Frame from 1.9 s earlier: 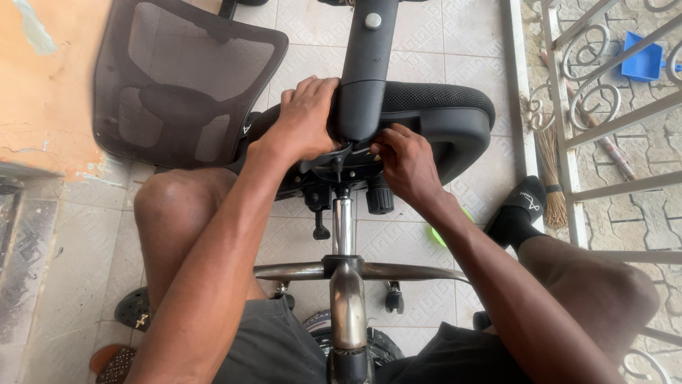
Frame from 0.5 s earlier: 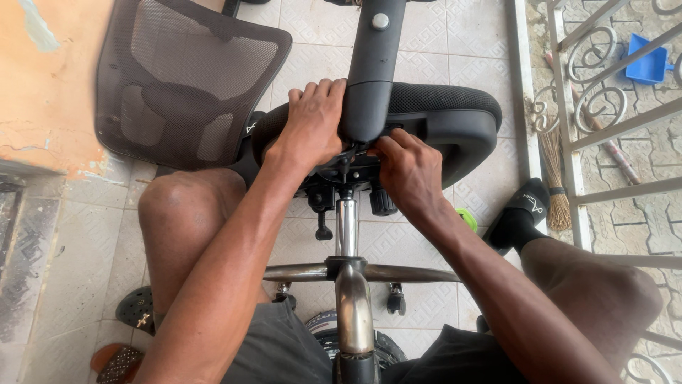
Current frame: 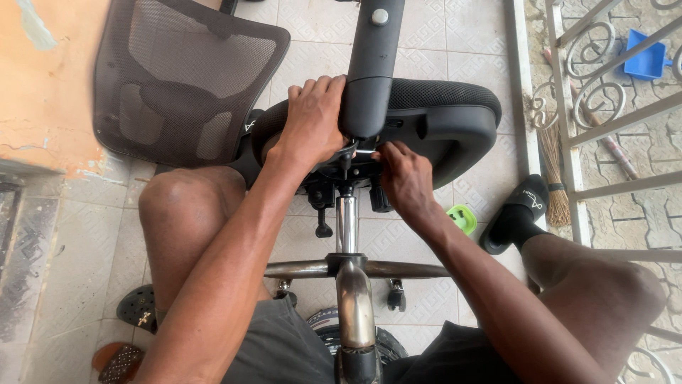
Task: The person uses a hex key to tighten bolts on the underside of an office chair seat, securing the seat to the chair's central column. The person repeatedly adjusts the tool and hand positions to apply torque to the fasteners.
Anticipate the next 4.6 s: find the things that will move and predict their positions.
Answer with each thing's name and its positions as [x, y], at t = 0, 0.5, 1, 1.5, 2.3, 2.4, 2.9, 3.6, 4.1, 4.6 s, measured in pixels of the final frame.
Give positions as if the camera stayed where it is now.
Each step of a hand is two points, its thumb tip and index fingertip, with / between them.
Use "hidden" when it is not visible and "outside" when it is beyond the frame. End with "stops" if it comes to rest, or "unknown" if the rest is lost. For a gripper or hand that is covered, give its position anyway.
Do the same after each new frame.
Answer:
metal hex key: [367, 151] [351, 155] hidden hidden [368, 169] [375, 178] [374, 158] [371, 153] stops
left hand: [340, 131]/[341, 82] [341, 130]/[344, 83] [346, 141]/[344, 85] [351, 148]/[344, 85] [338, 145]/[344, 83] [333, 144]/[345, 85] [347, 148]/[343, 85] [341, 141]/[341, 82] [340, 143]/[342, 88] [329, 132]/[344, 85]
right hand: [376, 152]/[383, 161] [345, 160]/[331, 168] [356, 168]/[354, 172] [357, 170]/[356, 175] [384, 175]/[383, 176] [388, 166]/[390, 181] [388, 148]/[387, 157] [381, 144]/[380, 153] [387, 141]/[380, 142] [382, 141]/[381, 137]

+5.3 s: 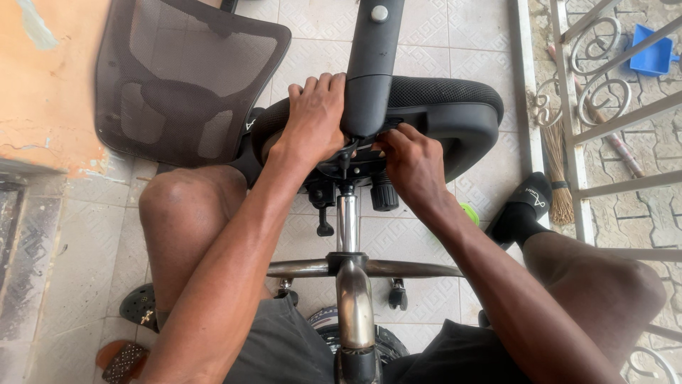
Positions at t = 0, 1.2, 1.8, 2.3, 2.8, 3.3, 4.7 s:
metal hex key: [368, 145] [354, 152] [354, 166] [354, 178] [376, 157] [372, 150] [369, 149]
left hand: [329, 125]/[340, 80] [339, 120]/[345, 80] [351, 144]/[342, 82] [342, 141]/[343, 80] [333, 136]/[342, 80] [322, 164]/[335, 76] [339, 119]/[341, 87]
right hand: [381, 139]/[381, 139] [348, 168]/[341, 166] [359, 168]/[357, 175] [358, 174]/[356, 172] [391, 153]/[387, 150] [387, 145]/[382, 141] [390, 149]/[385, 147]

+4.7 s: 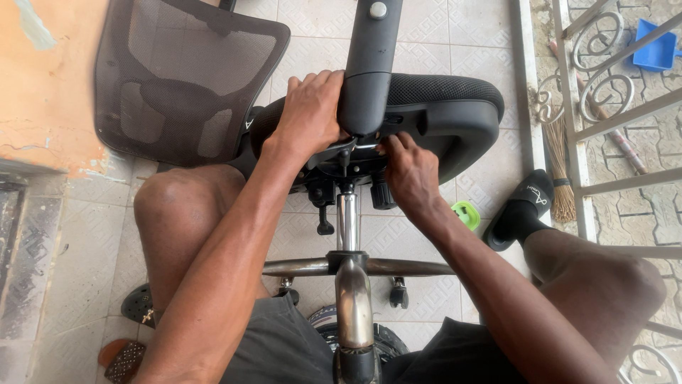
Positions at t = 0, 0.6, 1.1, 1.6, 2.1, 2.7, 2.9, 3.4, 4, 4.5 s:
metal hex key: [369, 146] [353, 147] [348, 184] [363, 171] [375, 152] [369, 144] [366, 144] [370, 143] [353, 153] hidden
left hand: [338, 116]/[340, 84] [333, 116]/[342, 85] [351, 139]/[336, 80] [337, 132]/[338, 83] [341, 161]/[334, 72] [336, 137]/[338, 70] [337, 139]/[336, 78] [340, 122]/[338, 82] [331, 104]/[341, 81] [333, 111]/[340, 83]
right hand: [390, 145]/[384, 144] [352, 164]/[341, 164] [344, 165]/[336, 164] [369, 170]/[369, 164] [388, 151]/[384, 162] [381, 140]/[376, 141] [380, 139]/[380, 138] [383, 140]/[393, 152] [355, 154]/[350, 175] [353, 160]/[351, 165]

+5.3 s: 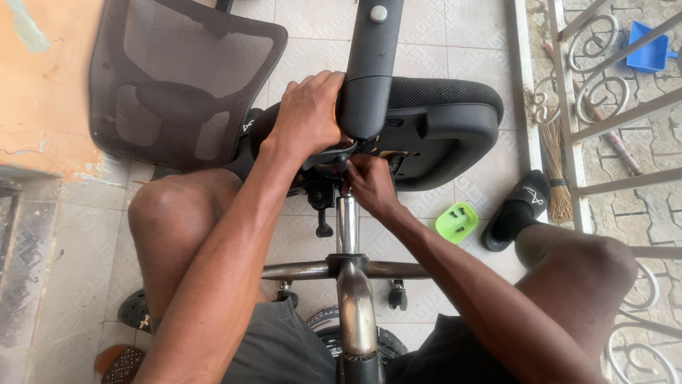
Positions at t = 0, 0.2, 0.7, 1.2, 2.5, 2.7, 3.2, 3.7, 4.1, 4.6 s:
left hand: [331, 113]/[339, 89] [331, 119]/[337, 87] [344, 145]/[335, 84] [339, 142]/[334, 90] [338, 141]/[333, 87] [337, 141]/[334, 90] [328, 131]/[333, 89] [339, 134]/[334, 87] [327, 118]/[336, 92] [326, 114]/[337, 86]
right hand: [343, 162]/[337, 172] [348, 163]/[350, 169] [351, 168]/[349, 163] [346, 166]/[346, 166] [368, 156]/[368, 152] [368, 151]/[369, 146] [378, 140]/[376, 136] [388, 144]/[382, 138] [376, 164]/[371, 156] [351, 178]/[334, 166]

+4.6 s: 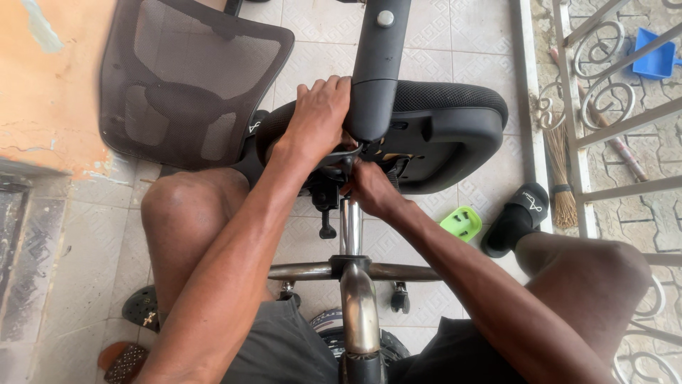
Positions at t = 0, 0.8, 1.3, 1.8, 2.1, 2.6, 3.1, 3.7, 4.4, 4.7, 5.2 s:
metal hex key: [359, 154] [364, 157] [376, 156] [372, 152] [371, 150] [371, 150] [372, 146] [369, 151] [355, 151] [360, 152] [367, 153]
left hand: [333, 116]/[344, 89] [347, 148]/[344, 93] [348, 146]/[343, 90] [343, 146]/[342, 87] [344, 144]/[342, 89] [337, 136]/[343, 89] [331, 130]/[341, 91] [344, 131]/[342, 91] [326, 116]/[339, 93] [340, 128]/[342, 90] [348, 146]/[339, 90]
right hand: [355, 180]/[339, 168] [361, 176]/[360, 177] [387, 166]/[385, 159] [391, 152]/[385, 148] [394, 150]/[386, 146] [393, 147]/[386, 145] [397, 141]/[387, 141] [395, 161]/[385, 144] [350, 176]/[340, 172] [358, 170]/[353, 176] [380, 170]/[380, 159]

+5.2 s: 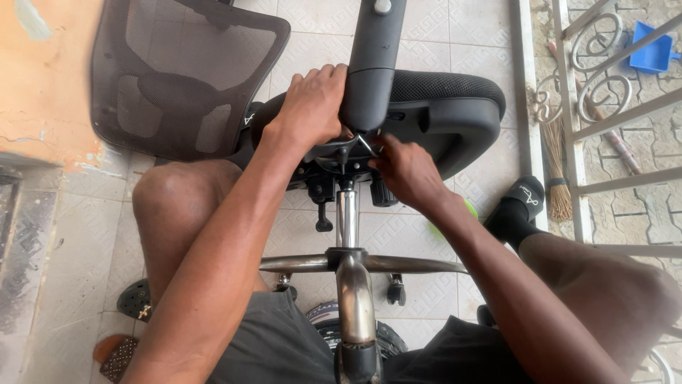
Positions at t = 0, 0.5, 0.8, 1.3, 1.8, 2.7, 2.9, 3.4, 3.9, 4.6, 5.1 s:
left hand: [347, 137]/[339, 80] [334, 123]/[342, 72] [337, 131]/[340, 74] [340, 132]/[342, 76] [340, 131]/[339, 75] [332, 122]/[342, 79] [334, 123]/[340, 78] [335, 109]/[342, 79] [336, 103]/[345, 78] [347, 126]/[344, 81] [333, 110]/[344, 80]
right hand: [380, 163]/[380, 151] [389, 135]/[376, 135] [385, 140]/[375, 140] [391, 137]/[376, 139] [393, 142]/[378, 143] [391, 128]/[390, 128] [391, 129]/[390, 133] [388, 139]/[389, 150] [366, 149]/[356, 164] [361, 152]/[350, 153] [368, 155]/[365, 167]

